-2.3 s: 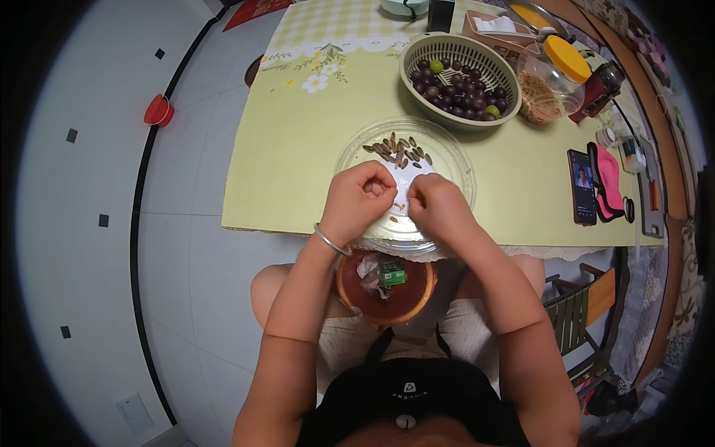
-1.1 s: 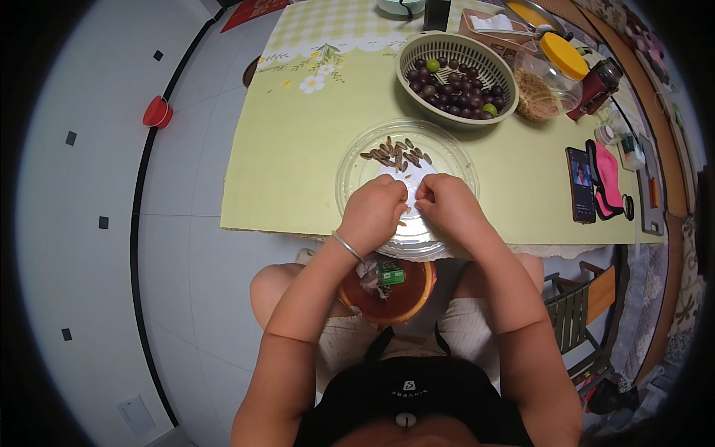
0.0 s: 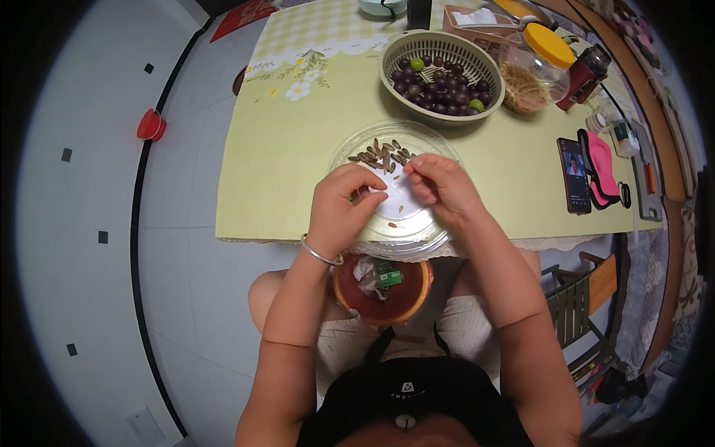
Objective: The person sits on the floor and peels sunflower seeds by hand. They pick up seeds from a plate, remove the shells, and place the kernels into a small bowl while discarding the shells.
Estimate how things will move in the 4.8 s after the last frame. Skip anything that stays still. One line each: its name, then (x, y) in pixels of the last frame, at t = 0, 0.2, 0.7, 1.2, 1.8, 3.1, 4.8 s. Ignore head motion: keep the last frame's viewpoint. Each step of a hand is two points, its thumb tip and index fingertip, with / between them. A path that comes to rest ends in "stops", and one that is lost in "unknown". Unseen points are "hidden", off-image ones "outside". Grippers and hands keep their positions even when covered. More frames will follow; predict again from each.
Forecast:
left hand: (380, 196)/(381, 186) (386, 226)/(388, 216) (394, 211)/(392, 209) (392, 209)/(393, 207) (395, 214)/(394, 213) (360, 178)/(359, 176) (350, 176)/(350, 170)
right hand: (416, 161)/(410, 172) (409, 172)/(410, 169) (401, 172)/(402, 171) (430, 156)/(424, 160) (419, 162)/(412, 169) (423, 160)/(397, 144) (437, 147)/(427, 140)

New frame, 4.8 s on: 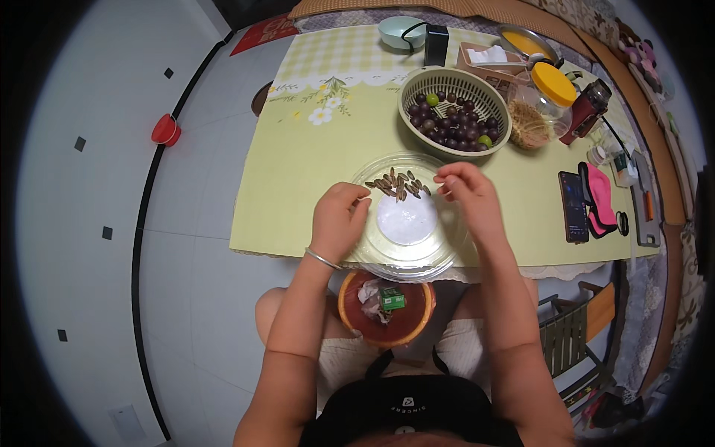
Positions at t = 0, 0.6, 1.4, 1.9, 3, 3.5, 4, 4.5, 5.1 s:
sunflower seed: (426, 190) (414, 190) (402, 210) (402, 211) (403, 212) hidden hidden hidden hidden
sunflower seed: hidden hidden hidden hidden hidden hidden (409, 191) (398, 201) (386, 207)
left hand: (366, 202)/(366, 196) (393, 214)/(395, 197) (397, 222)/(401, 210) (398, 228)/(402, 212) (398, 217)/(399, 206) (395, 221)/(392, 208) (386, 206)/(388, 195) (390, 211)/(395, 197) (377, 199)/(380, 189)
right hand: (448, 180)/(439, 173) (418, 195)/(418, 194) (402, 216)/(402, 217) (400, 221)/(405, 222) (410, 208)/(412, 210) (421, 199)/(414, 201) (414, 195)/(412, 193) (405, 200)/(405, 197) (396, 213)/(392, 211)

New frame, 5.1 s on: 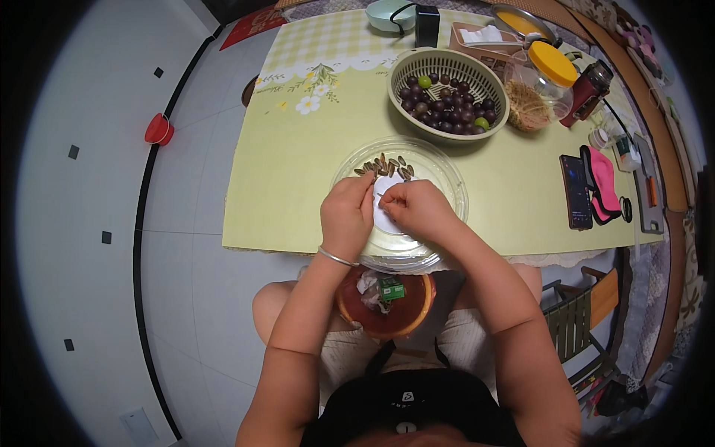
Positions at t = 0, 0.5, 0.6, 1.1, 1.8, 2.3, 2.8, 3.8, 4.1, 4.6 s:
sunflower seed: (380, 196) (389, 192) (392, 191) (396, 198) (391, 202) (391, 198) (393, 198) hidden hidden hidden
bunch of sunflower seed shells: hidden hidden hidden hidden hidden hidden hidden (427, 192) (412, 200) (428, 196)
left hand: (370, 187)/(372, 177) (389, 197)/(388, 188) (390, 199)/(389, 192) (392, 211)/(394, 201) (393, 207)/(391, 200) (397, 206)/(393, 195) (390, 204)/(393, 191) (375, 198)/(376, 190) (387, 198)/(386, 190) (383, 196)/(385, 190)
right hand: (390, 202)/(387, 199) (392, 190)/(392, 194) (392, 191)/(393, 195) (394, 201)/(399, 204) (398, 199)/(398, 200) (396, 194)/(400, 199) (396, 195)/(399, 198) (429, 174)/(422, 182) (412, 172)/(401, 192) (415, 174)/(408, 181)

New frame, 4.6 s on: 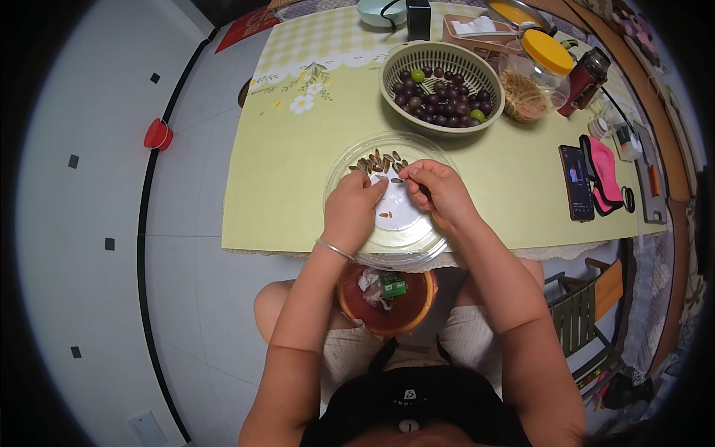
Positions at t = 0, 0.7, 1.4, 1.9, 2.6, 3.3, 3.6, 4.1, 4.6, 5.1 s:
sunflower seed: (397, 181) (391, 181) (382, 187) (385, 190) (387, 192) (382, 195) hidden hidden hidden hidden
sunflower seed: hidden hidden hidden hidden (349, 166) (349, 166) (349, 166) (350, 165) (356, 180) (387, 186)
bunch of sunflower seed shells: (425, 191) hidden hidden hidden hidden hidden (421, 192) (414, 190) (414, 200) (411, 197)
left hand: (379, 193)/(381, 187) (374, 191)/(375, 184) (380, 191)/(379, 182) (383, 199)/(383, 190) (383, 198)/(382, 187) (380, 196)/(376, 188) (373, 203)/(372, 192) (354, 180)/(355, 169) (353, 180)/(352, 178) (384, 196)/(387, 181)
right hand: (410, 169)/(404, 176) (398, 182)/(403, 180) (388, 186)/(387, 190) (383, 192)/(387, 196) (390, 188)/(394, 193) (402, 186)/(401, 186) (414, 177)/(405, 178) (406, 166)/(402, 184) (394, 181)/(391, 183) (389, 188)/(389, 190)

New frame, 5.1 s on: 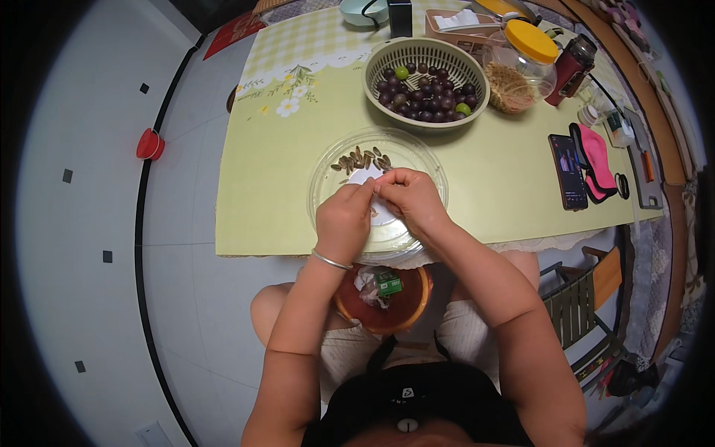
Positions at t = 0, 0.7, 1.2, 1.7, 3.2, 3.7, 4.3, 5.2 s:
sunflower seed: hidden hidden hidden hidden hidden (389, 171) (379, 176) (373, 184)
left hand: (371, 194)/(373, 179) (374, 202)/(375, 191) (375, 199)/(376, 188) (367, 192)/(367, 179) (367, 208)/(365, 194) (355, 186)/(355, 175) (361, 193)/(360, 182) (371, 192)/(371, 180)
right hand: (376, 187)/(376, 188) (370, 191)/(379, 197) (379, 190)/(383, 191) (387, 180)/(384, 180) (393, 179)/(386, 183) (403, 150)/(399, 155) (387, 177)/(388, 174) (374, 187)/(373, 188)

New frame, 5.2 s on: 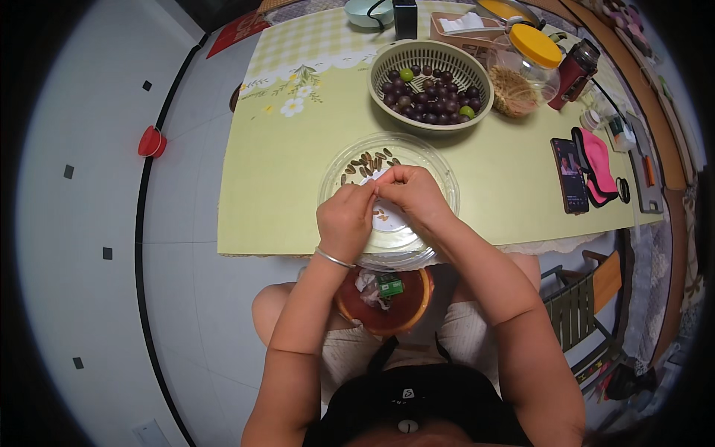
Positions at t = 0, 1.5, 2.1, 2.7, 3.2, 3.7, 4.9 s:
sunflower seed: (377, 186) (398, 179) hidden hidden hidden hidden hidden
sunflower seed: hidden hidden hidden (355, 185) (376, 189) (378, 189) (399, 175)
left hand: (374, 193)/(374, 181) (372, 206)/(372, 197) (363, 190)/(362, 183) (354, 188)/(352, 181) (376, 195)/(375, 187) (377, 195)/(379, 183) (369, 203)/(371, 194)
right hand: (377, 188)/(377, 190) (405, 172)/(399, 169) (399, 158)/(393, 170) (389, 173)/(385, 173) (381, 190)/(380, 191) (383, 188)/(385, 189) (406, 172)/(401, 168)

